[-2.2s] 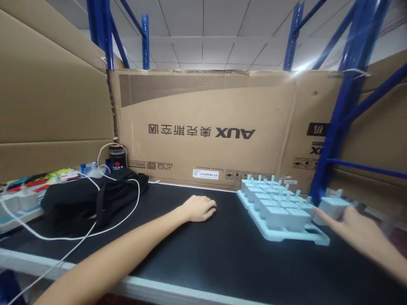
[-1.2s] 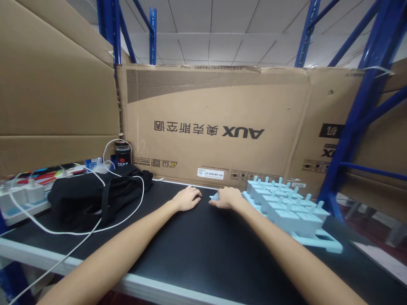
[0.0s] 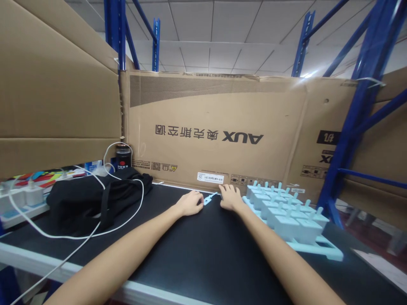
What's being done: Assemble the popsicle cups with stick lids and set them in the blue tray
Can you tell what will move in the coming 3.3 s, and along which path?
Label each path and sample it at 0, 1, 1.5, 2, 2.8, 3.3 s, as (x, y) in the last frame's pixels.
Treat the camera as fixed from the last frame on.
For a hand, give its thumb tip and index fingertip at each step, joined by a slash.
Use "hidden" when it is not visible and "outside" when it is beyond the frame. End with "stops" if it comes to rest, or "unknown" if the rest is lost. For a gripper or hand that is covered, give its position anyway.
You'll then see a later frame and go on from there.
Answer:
translucent popsicle cup: (308, 234) (308, 234) (306, 235) (304, 203) (212, 186) (216, 187)
blue stick lid: (308, 223) (308, 223) (308, 223) (305, 191) (207, 183) (206, 196)
left hand: (203, 204)/(203, 204) (204, 200)/(202, 198) (202, 197)/(200, 195) (200, 197)/(200, 198) (198, 197)/(197, 197) (196, 196)/(196, 192)
right hand: (224, 201)/(220, 187) (291, 216)/(292, 209) (294, 233)/(314, 243) (282, 198)/(294, 194) (204, 189)/(210, 181) (214, 197)/(217, 184)

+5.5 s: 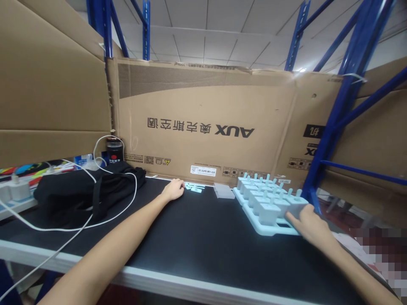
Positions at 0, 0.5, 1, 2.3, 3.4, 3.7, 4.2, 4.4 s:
translucent popsicle cup: hidden hidden (208, 180) (176, 189) (172, 180) stops
translucent popsicle cup: (282, 208) (282, 208) (282, 208) (282, 208) (284, 211) (282, 211) (269, 192) (226, 192)
blue stick lid: (282, 202) (282, 202) (282, 202) (282, 202) (283, 202) (282, 203) (271, 179) (222, 180)
left hand: (182, 187)/(185, 188) (188, 186)/(188, 188) (189, 187)/(188, 183) (179, 182)/(180, 179) (198, 192)/(197, 191) (209, 201)/(207, 201) (212, 189)/(211, 192) (211, 173)/(216, 177)

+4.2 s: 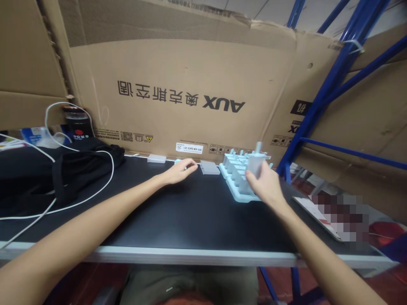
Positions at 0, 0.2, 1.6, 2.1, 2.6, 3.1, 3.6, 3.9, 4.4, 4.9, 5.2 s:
translucent popsicle cup: (255, 167) (212, 168) (184, 146) (160, 156) (156, 162) (151, 158) stops
blue stick lid: (258, 154) (208, 157) (180, 164) hidden hidden hidden hidden hidden hidden hidden hidden
translucent popsicle cup: (250, 188) (250, 188) (250, 188) (250, 188) (250, 188) (250, 186) (207, 157) (197, 157) (187, 154) (150, 171) (153, 169)
blue stick lid: (251, 180) (251, 180) (251, 180) (251, 180) (251, 180) (251, 176) (202, 153) (192, 154) (181, 167) hidden hidden
left hand: (198, 166)/(197, 169) (197, 149)/(202, 154) (163, 158)/(164, 159) (160, 159)/(159, 157) (152, 160)/(158, 158) (176, 162)/(176, 161) (186, 163)/(186, 160) (169, 158)/(170, 158) (155, 160)/(156, 159) stops
right hand: (246, 171)/(252, 169) (209, 175)/(216, 171) (183, 157)/(189, 153) (167, 163)/(166, 155) (246, 179)/(255, 180) (242, 180)/(255, 179) (202, 160)/(207, 153) (189, 156)/(197, 152) (181, 160)/(187, 150) (148, 175)/(151, 167) (162, 162)/(163, 150)

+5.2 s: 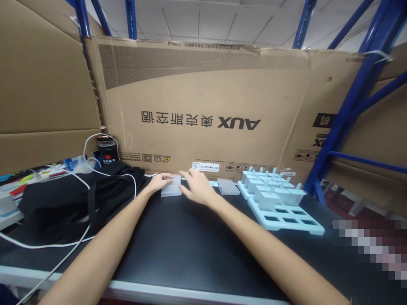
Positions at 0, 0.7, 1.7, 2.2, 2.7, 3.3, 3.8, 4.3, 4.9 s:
translucent popsicle cup: (268, 203) (272, 205) (220, 173) (206, 172) (223, 193) (233, 201) (236, 199) stops
blue stick lid: (268, 195) (271, 195) (215, 171) (205, 182) hidden hidden hidden hidden hidden
left hand: (173, 180)/(173, 178) (175, 175)/(175, 175) (216, 195)/(212, 193) (215, 194)/(209, 192) (213, 193)/(206, 191) (215, 191)/(217, 187) (225, 189)/(223, 182) (236, 195)/(231, 189) (224, 190)/(218, 184)
right hand: (182, 186)/(182, 173) (260, 204)/(273, 209) (213, 176)/(220, 166) (202, 175)/(209, 167) (232, 192)/(226, 188) (237, 204)/(235, 202) (271, 190)/(269, 180) (286, 201)/(296, 202) (292, 196)/(307, 197)

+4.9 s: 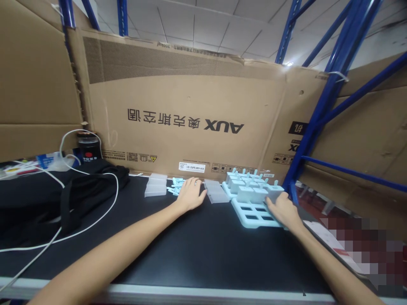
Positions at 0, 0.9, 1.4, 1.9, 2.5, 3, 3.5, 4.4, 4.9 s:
translucent popsicle cup: (275, 196) (201, 174) (200, 173) (209, 180) stops
blue stick lid: (275, 188) (195, 173) hidden hidden hidden hidden hidden hidden hidden
translucent popsicle cup: (259, 196) (259, 196) (259, 196) (259, 196) (259, 196) (259, 196) (268, 185) (190, 172) (215, 186)
blue stick lid: (260, 189) (260, 189) (260, 189) (260, 189) (260, 189) (260, 190) (271, 177) (184, 183) hidden
left hand: (207, 190)/(202, 184) (188, 200)/(188, 194) (190, 200)/(187, 196) (191, 200)/(188, 196) (199, 192)/(199, 190) (198, 191)/(194, 188) (190, 205)/(187, 202) (191, 204)/(187, 200) (193, 204)/(190, 200)
right hand: (268, 196)/(281, 197) (191, 176)/(201, 170) (199, 178)/(202, 170) (211, 183)/(207, 178) (257, 187)/(267, 181) (251, 198)/(257, 197) (258, 183)/(269, 182) (184, 177)/(191, 170) (216, 191)/(213, 180)

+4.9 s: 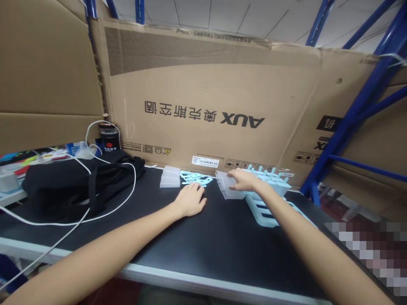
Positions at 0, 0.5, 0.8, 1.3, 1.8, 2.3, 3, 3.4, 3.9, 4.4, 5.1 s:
translucent popsicle cup: (263, 193) (263, 193) (263, 193) (263, 194) (268, 192) (220, 168) (196, 166) (172, 166) stops
blue stick lid: (264, 186) (264, 186) (264, 186) (264, 186) (269, 184) (215, 166) hidden hidden hidden hidden hidden
translucent popsicle cup: hidden hidden hidden hidden hidden hidden (281, 189) (281, 189) (281, 189) (283, 189) (299, 183)
blue stick lid: hidden hidden hidden hidden hidden hidden (283, 183) (283, 183) (283, 183) (285, 183) (304, 174)
left hand: (207, 198)/(204, 194) (217, 183)/(217, 178) (229, 176)/(222, 173) (226, 178)/(223, 172) (224, 181)/(221, 178) (190, 177)/(188, 174) (164, 167)/(164, 166) (161, 164)/(162, 163) (164, 164)/(165, 165) (168, 163)/(169, 163) (206, 198)/(206, 195)
right hand: (231, 187)/(228, 176) (262, 175)/(266, 167) (258, 198)/(268, 201) (253, 195)/(267, 199) (260, 189)/(270, 192) (217, 173)/(222, 162) (195, 170)/(199, 161) (173, 170)/(174, 162) (183, 162)/(184, 156) (277, 185)/(288, 183) (286, 179)/(304, 183)

